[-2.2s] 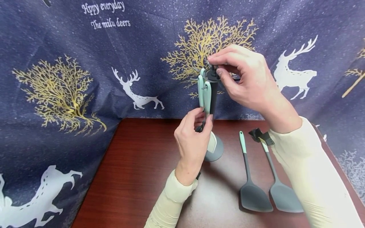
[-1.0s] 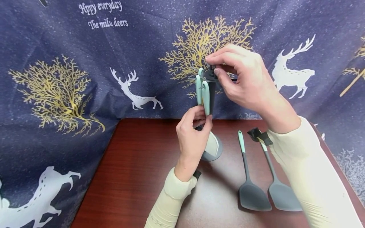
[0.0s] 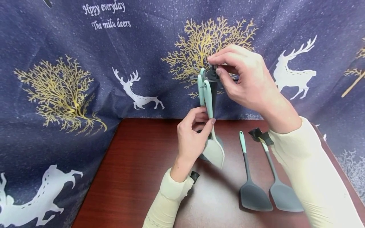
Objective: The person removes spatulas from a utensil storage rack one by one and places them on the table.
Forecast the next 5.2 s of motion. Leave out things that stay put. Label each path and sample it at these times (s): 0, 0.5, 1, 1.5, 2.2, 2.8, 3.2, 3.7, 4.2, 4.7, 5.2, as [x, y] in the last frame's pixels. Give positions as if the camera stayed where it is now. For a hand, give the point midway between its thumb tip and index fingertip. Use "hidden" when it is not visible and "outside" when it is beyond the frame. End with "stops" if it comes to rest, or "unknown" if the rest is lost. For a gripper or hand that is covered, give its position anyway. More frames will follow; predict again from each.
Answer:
white spatula with mint handle: [211, 120] [210, 125] [206, 128] [202, 129] [182, 132] [175, 142] [175, 147] [178, 153] [180, 156] stops
left hand: [212, 115] [211, 117] [208, 121] [202, 121] [182, 123] [176, 129] [177, 134] [179, 139] [181, 142] [181, 145] [180, 147]

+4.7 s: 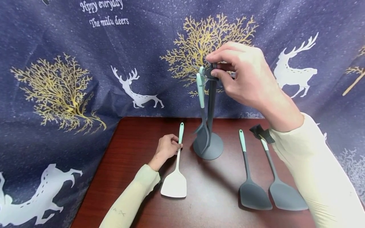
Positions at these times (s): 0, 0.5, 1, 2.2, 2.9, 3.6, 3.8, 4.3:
left hand: [180, 144] [180, 146] [179, 146] [178, 145] [183, 128] [190, 120] [192, 119] [196, 115]

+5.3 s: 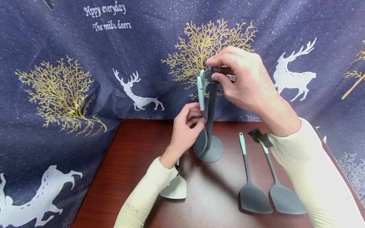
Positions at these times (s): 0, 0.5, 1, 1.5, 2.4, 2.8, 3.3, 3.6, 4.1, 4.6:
gray spatula with mint handle: [202, 117] [203, 117] [203, 118] [201, 118] [196, 119] [192, 119] [185, 120] [178, 122] [167, 127] [159, 133]
left hand: [203, 111] [204, 113] [204, 114] [201, 115] [196, 115] [192, 116] [185, 116] [177, 117] [166, 120] [160, 125]

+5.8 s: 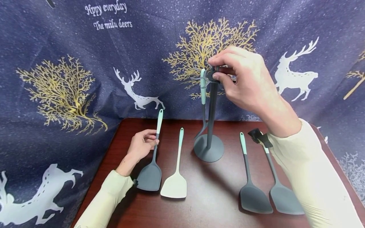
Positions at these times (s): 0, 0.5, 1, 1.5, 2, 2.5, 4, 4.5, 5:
gray spatula with mint handle: [156, 146] [157, 151] [157, 153] [157, 155] [157, 156] stops
left hand: [156, 136] [158, 141] [159, 144] [159, 145] [159, 146] [159, 147] [159, 149] [158, 147] [161, 144]

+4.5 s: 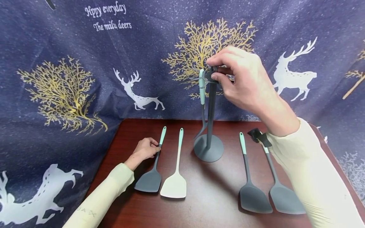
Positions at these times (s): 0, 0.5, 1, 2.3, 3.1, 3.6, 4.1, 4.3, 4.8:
left hand: [158, 147] [160, 144] [168, 141] [184, 124] [192, 115] [197, 110] [202, 110] stops

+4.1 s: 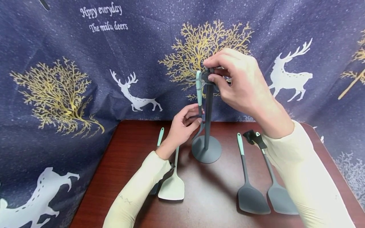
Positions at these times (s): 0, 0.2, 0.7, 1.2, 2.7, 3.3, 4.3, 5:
gray spatula with mint handle: [200, 111] [200, 110] [200, 110] [200, 110] [194, 106] [190, 106] [178, 108] [163, 110]
left hand: [200, 111] [199, 110] [200, 109] [199, 109] [195, 106] [191, 106] [179, 107] [163, 108]

